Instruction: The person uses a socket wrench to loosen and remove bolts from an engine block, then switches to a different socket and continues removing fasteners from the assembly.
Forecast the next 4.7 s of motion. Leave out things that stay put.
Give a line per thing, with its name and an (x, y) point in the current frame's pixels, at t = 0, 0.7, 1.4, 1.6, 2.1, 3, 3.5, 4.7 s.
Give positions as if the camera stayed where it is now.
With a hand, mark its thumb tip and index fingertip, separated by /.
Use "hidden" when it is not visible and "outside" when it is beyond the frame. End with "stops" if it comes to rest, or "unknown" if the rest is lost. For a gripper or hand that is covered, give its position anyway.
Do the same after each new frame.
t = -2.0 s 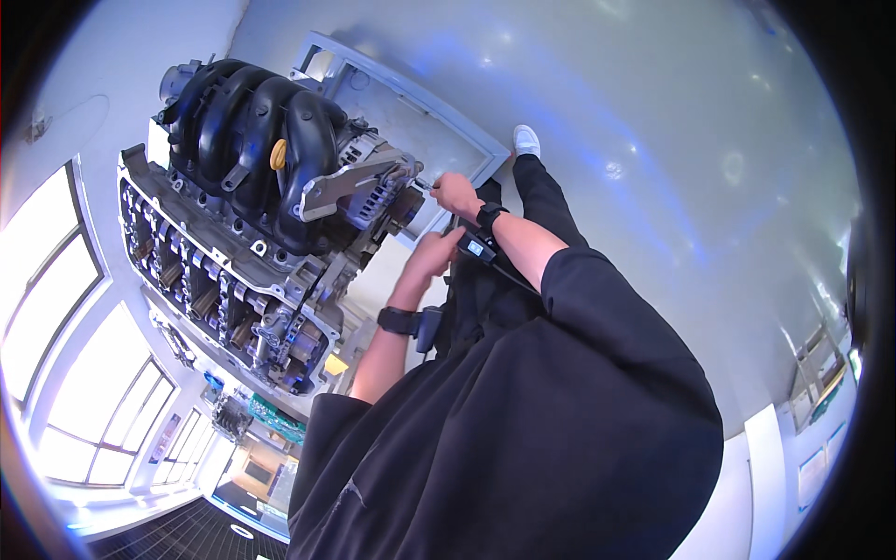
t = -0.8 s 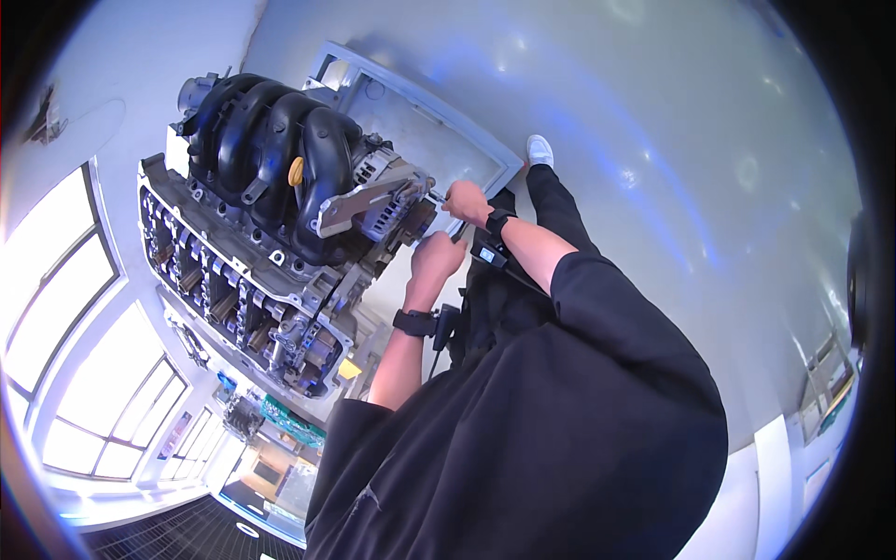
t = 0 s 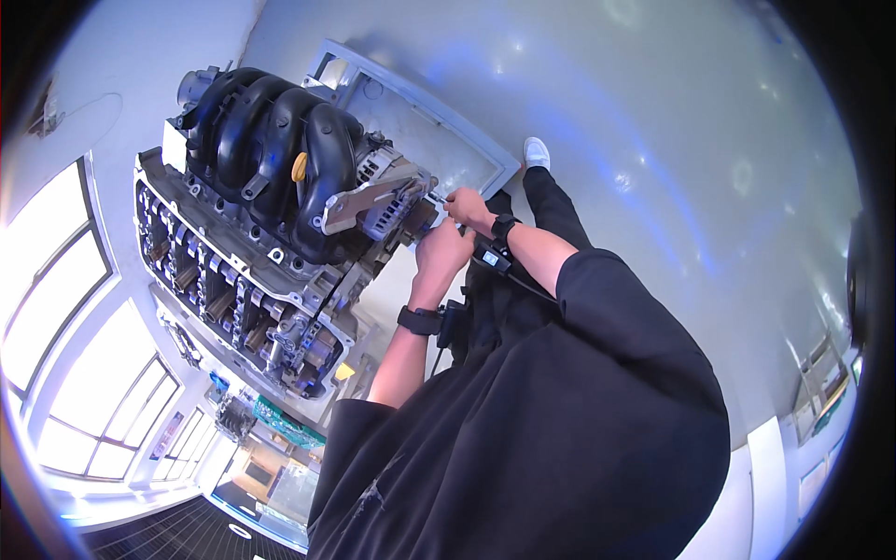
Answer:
chrome ratchet socket wrench with black grip: (463, 225) (457, 237) (451, 237) (454, 237) (460, 233) (464, 229) (448, 238) (457, 240)
left hand: (475, 233)/(452, 237) (453, 269)/(438, 275) (438, 261)/(420, 273) (450, 264)/(433, 273) (452, 256)/(447, 253) (472, 240)/(449, 248) (439, 260)/(425, 269) (466, 252)/(448, 260)

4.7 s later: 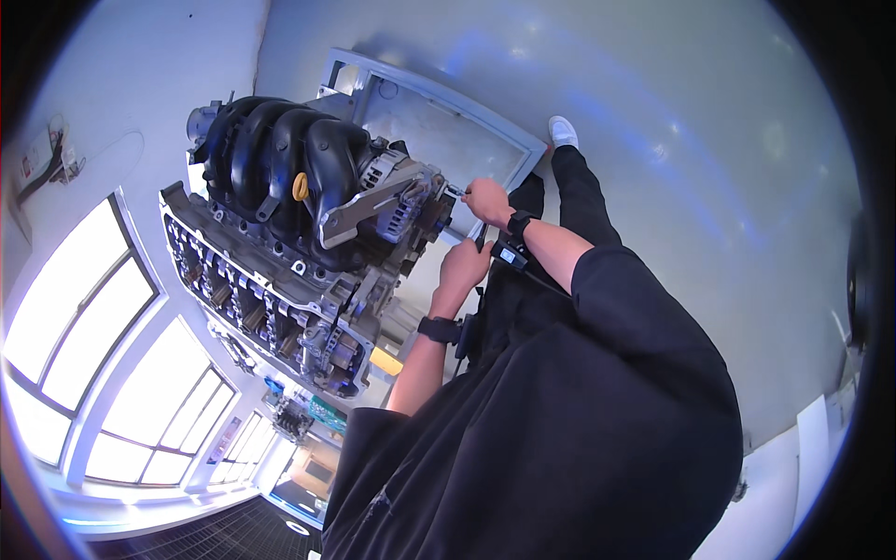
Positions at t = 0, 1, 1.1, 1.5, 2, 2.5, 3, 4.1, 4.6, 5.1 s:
left hand: (489, 245)/(474, 255) (483, 232)/(466, 243) (482, 235)/(466, 249) (467, 254)/(456, 253) (479, 233)/(467, 245) (481, 243)/(473, 258) (481, 245)/(470, 257) (469, 257)/(457, 262) (490, 243)/(476, 246) (471, 259)/(460, 260)

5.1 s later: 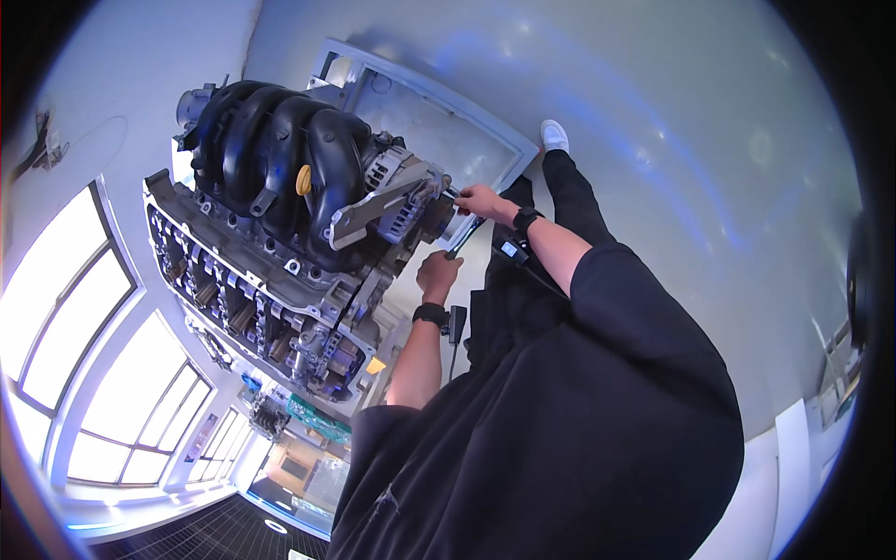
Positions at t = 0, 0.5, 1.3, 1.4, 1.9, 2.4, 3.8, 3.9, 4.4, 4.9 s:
chrome ratchet socket wrench with black grip: (466, 231) (468, 233) (463, 237) (463, 234) (471, 235) (465, 233) (474, 204) (485, 210) (476, 215) (450, 202)
left hand: (461, 260)/(450, 261) (462, 262)/(450, 265) (460, 262)/(445, 267) (460, 259)/(446, 263) (474, 254)/(459, 264) (456, 254)/(446, 258) (473, 243)/(469, 233) (484, 253)/(479, 250) (470, 257)/(469, 257) (445, 236)/(442, 242)
right hand: (454, 202)/(456, 205) (457, 200)/(456, 205) (460, 205)/(466, 203) (456, 203)/(462, 202) (457, 201)/(463, 197) (457, 203)/(463, 199) (435, 200)/(433, 194) (444, 193)/(447, 190) (431, 193)/(437, 196) (432, 195)/(434, 194)

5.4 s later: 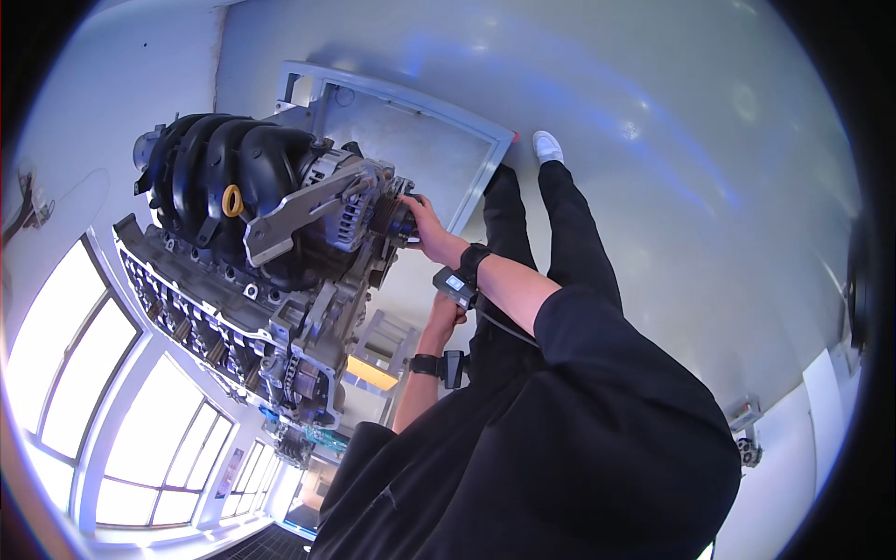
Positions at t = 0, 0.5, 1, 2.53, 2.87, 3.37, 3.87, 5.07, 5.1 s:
chrome ratchet socket wrench with black grip: (424, 220) (419, 244) (411, 248) (418, 242) stops
left hand: (463, 288)/(465, 292) (393, 245)/(422, 240) (379, 245)/(414, 236) (378, 246)/(406, 243) (379, 243)/(407, 242) (374, 246)/(406, 243) (378, 241)/(409, 240) (388, 242)/(411, 247) (387, 242)/(410, 247)
right hand: (402, 196)/(406, 198) (402, 199)/(415, 193) (413, 193)/(413, 190) (410, 187)/(413, 193) (411, 183)/(410, 188) stops

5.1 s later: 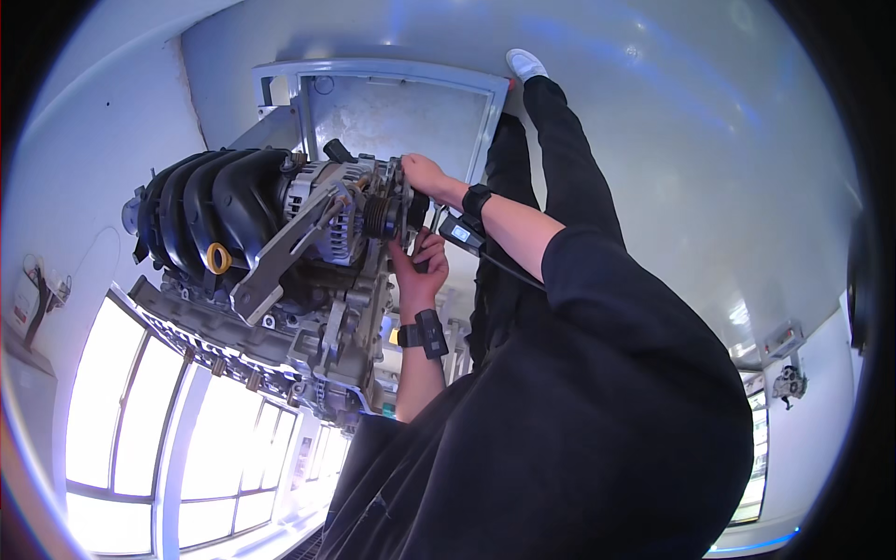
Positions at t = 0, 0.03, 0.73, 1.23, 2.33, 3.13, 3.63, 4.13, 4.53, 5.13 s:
chrome ratchet socket wrench with black grip: (434, 221) (434, 222) (441, 207) (432, 220) (441, 218) (483, 222) (484, 239) (460, 220) (453, 206) (451, 207)
left hand: (398, 229)/(422, 229) (396, 229)/(421, 230) (401, 209)/(432, 204) (398, 229)/(425, 224) (405, 214)/(438, 207) (517, 236)/(516, 234) (502, 239)/(501, 234) (470, 212)/(476, 208) (460, 198)/(463, 191) (446, 199)/(446, 197)
right hand: (405, 159)/(403, 169) (406, 159)/(403, 169) (408, 157)/(404, 164) (406, 159)/(403, 160) (414, 148)/(407, 159) (401, 115)/(408, 128) (402, 116)/(402, 136) (404, 125)/(401, 143) (401, 128)/(410, 144) (404, 126)/(410, 138)

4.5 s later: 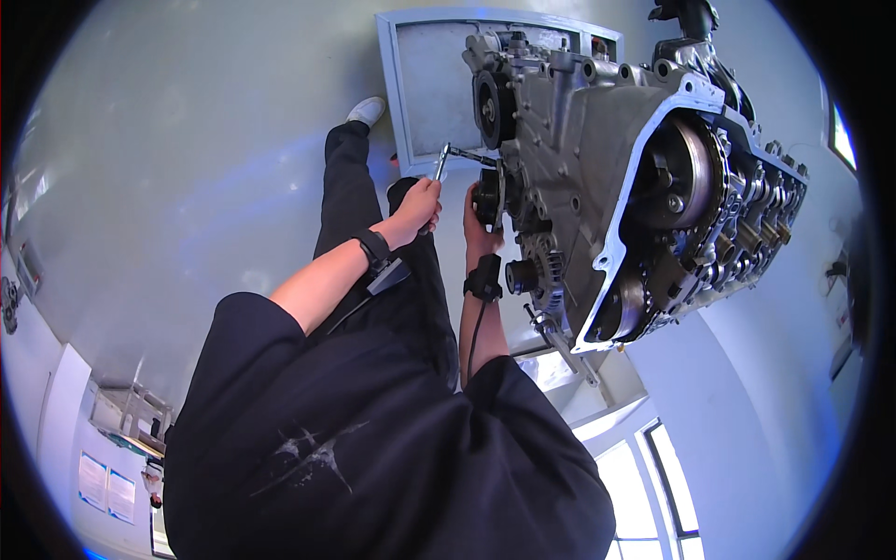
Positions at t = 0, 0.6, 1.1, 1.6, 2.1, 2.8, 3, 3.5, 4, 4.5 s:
chrome ratchet socket wrench with black grip: (442, 161) (447, 172) (450, 169) (461, 170) (459, 160) (470, 148) (446, 150) (444, 150) (477, 164) (467, 150)
left hand: (440, 183)/(440, 193) (457, 188)/(458, 196) (463, 191)/(464, 199) (462, 179)/(461, 175) (462, 163)/(455, 161) (480, 147)/(468, 146) (473, 100)/(465, 117) (452, 79)/(448, 94) (487, 168)/(473, 168) (485, 137)/(476, 138)

